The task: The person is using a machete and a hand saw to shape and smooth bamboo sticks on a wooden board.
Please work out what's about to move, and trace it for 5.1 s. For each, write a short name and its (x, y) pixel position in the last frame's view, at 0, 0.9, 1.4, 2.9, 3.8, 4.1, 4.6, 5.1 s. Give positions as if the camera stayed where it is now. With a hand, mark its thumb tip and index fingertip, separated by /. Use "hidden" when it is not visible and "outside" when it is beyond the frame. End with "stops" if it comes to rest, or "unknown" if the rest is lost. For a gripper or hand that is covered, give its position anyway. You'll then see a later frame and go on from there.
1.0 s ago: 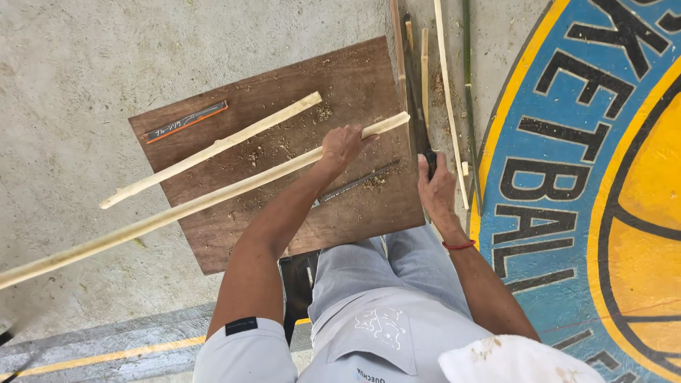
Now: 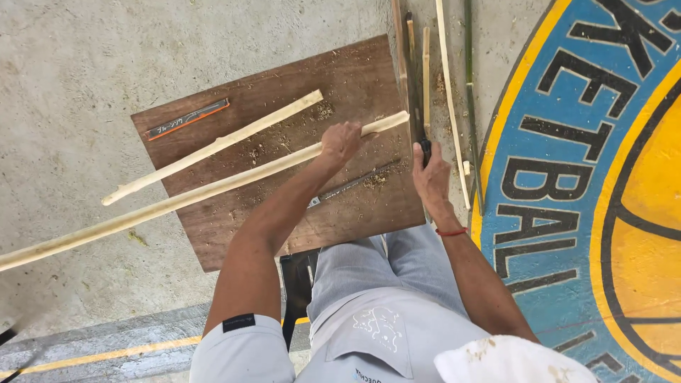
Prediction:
long pale peeled stick: (202, 193) (198, 194) (197, 190) (242, 195) (237, 198) (235, 196) stops
dark-bladed machete: (416, 109) (415, 106) (414, 122) (420, 129) (442, 153) (444, 158) (428, 164) (439, 152)
right hand: (414, 147)/(421, 152) (417, 144)/(422, 148) (413, 151)/(418, 152) (418, 169)/(422, 170) (425, 190)/(428, 190) (425, 194)/(429, 192) (419, 193)/(421, 196) (423, 187)/(426, 188)

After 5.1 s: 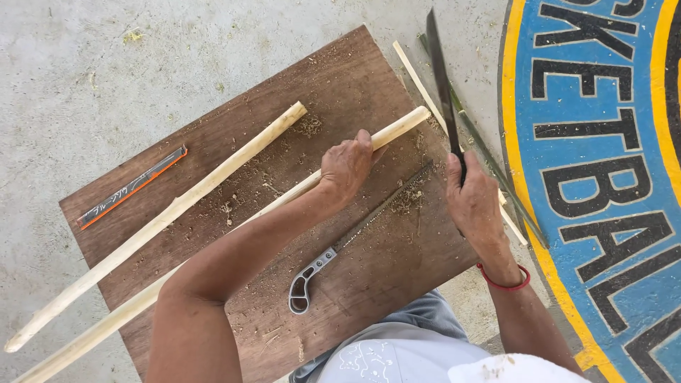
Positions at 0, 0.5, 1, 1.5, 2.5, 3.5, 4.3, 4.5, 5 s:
long pale peeled stick: (213, 248) (203, 233) (193, 215) (210, 241) (244, 297) (251, 292) (204, 309) (200, 313) (204, 324)
dark-bladed machete: (447, 109) (434, 107) (437, 82) (455, 91) (457, 103) (467, 100) (479, 122) (406, 159) (412, 125)
left hand: (382, 148)/(358, 152) (387, 145)/(359, 145) (392, 135)/(365, 150) (388, 149)/(370, 148) (401, 182)/(374, 179) (400, 183)/(378, 176) (346, 158)/(334, 195) (342, 169)/(349, 194) (366, 201)/(368, 187)
right hand: (448, 159)/(455, 170) (440, 126)/(441, 146) (444, 115)/(451, 116) (467, 133)/(471, 132) (479, 163)/(460, 139) (486, 159)/(472, 135) (515, 150)/(511, 150) (431, 167)/(433, 150) (435, 142)/(432, 138)

